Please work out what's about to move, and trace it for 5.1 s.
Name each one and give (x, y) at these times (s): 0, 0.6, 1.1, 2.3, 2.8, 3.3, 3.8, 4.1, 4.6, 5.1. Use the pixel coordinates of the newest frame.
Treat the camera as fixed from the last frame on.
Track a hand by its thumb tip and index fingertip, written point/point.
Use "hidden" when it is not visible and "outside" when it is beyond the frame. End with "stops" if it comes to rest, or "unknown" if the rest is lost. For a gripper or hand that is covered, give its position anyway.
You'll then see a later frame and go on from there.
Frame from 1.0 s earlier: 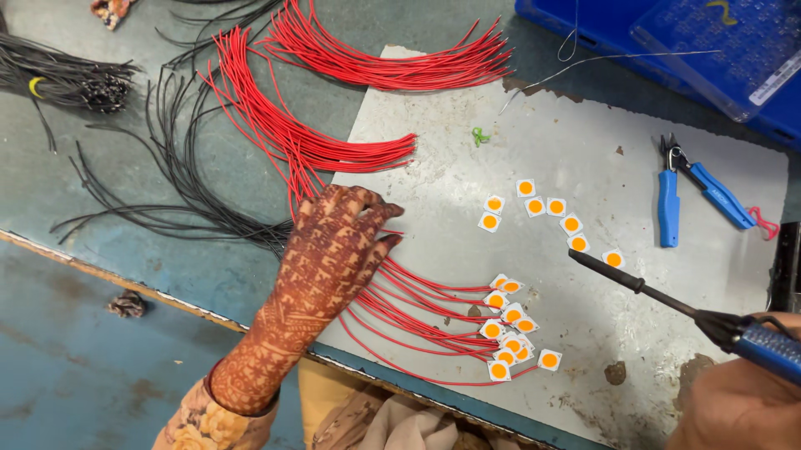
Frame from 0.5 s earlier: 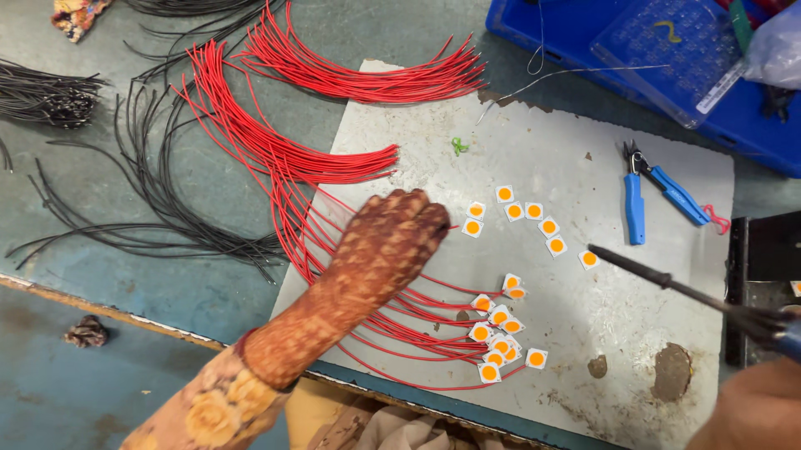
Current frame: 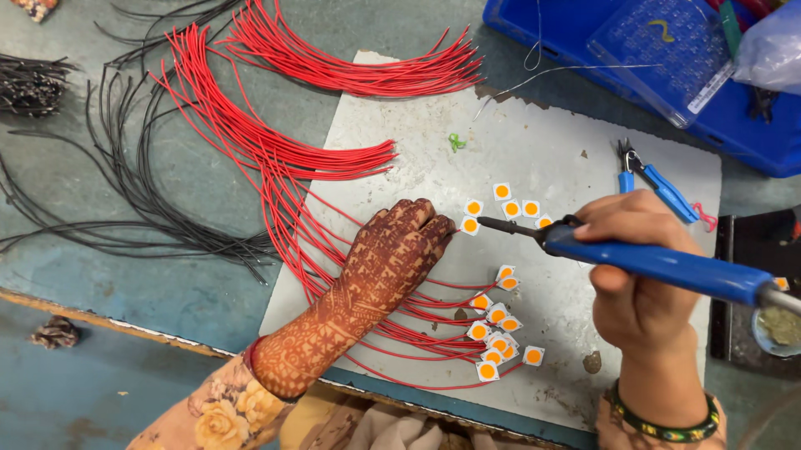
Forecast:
blue soldering iron: (613, 256) (583, 256) (582, 256) (649, 266) (690, 291) (667, 305) (664, 301) (659, 293) (673, 286) (796, 303)
white and orange LED chip: (469, 225) (469, 225) (469, 225) (470, 225) (480, 259) (475, 269) stops
white and orange LED chip: (473, 207) (473, 207) (473, 207) (473, 207) (473, 207) (473, 207) (462, 235) stops
thin red wire: (348, 216) (351, 218) (351, 218) (352, 220) (359, 222) (424, 275) stops
left hand: (442, 243)/(444, 229) (437, 252)/(448, 232) (440, 248)/(448, 233) (445, 239)/(445, 229) (446, 262)/(450, 252) (434, 231)/(443, 212) (440, 237)/(451, 219) (374, 185)/(375, 161) (367, 178)/(364, 158) (417, 195)/(420, 175)
right hand: (600, 288)/(605, 232) (555, 280)/(559, 232) (553, 281)/(559, 232) (637, 309)/(657, 250) (746, 346)/(727, 290) (717, 360)/(703, 309) (707, 352)/(696, 306) (705, 340)/(683, 297) (730, 335)/(702, 292) outside/(798, 320)

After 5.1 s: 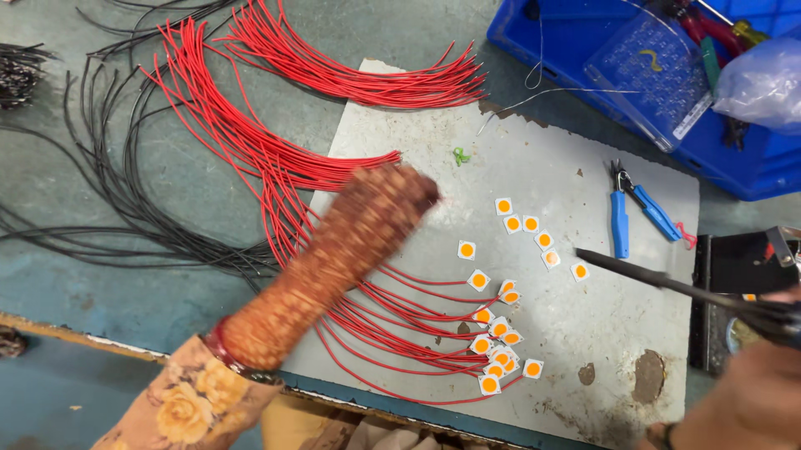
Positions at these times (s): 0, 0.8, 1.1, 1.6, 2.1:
blue soldering iron: (766, 318) (630, 310) (615, 307) (608, 303) (596, 307)
thin red wire: (436, 200) (342, 215) (354, 210) (355, 220) (357, 222)
left hand: (412, 203)/(416, 184) (423, 262)/(435, 248) (422, 250)/(443, 242) (427, 263)/(445, 256) (427, 266)/(446, 255)
right hand: outside/(765, 332) (671, 346)/(642, 297) (632, 344)/(630, 289) (626, 341)/(623, 287) (602, 343)/(600, 286)

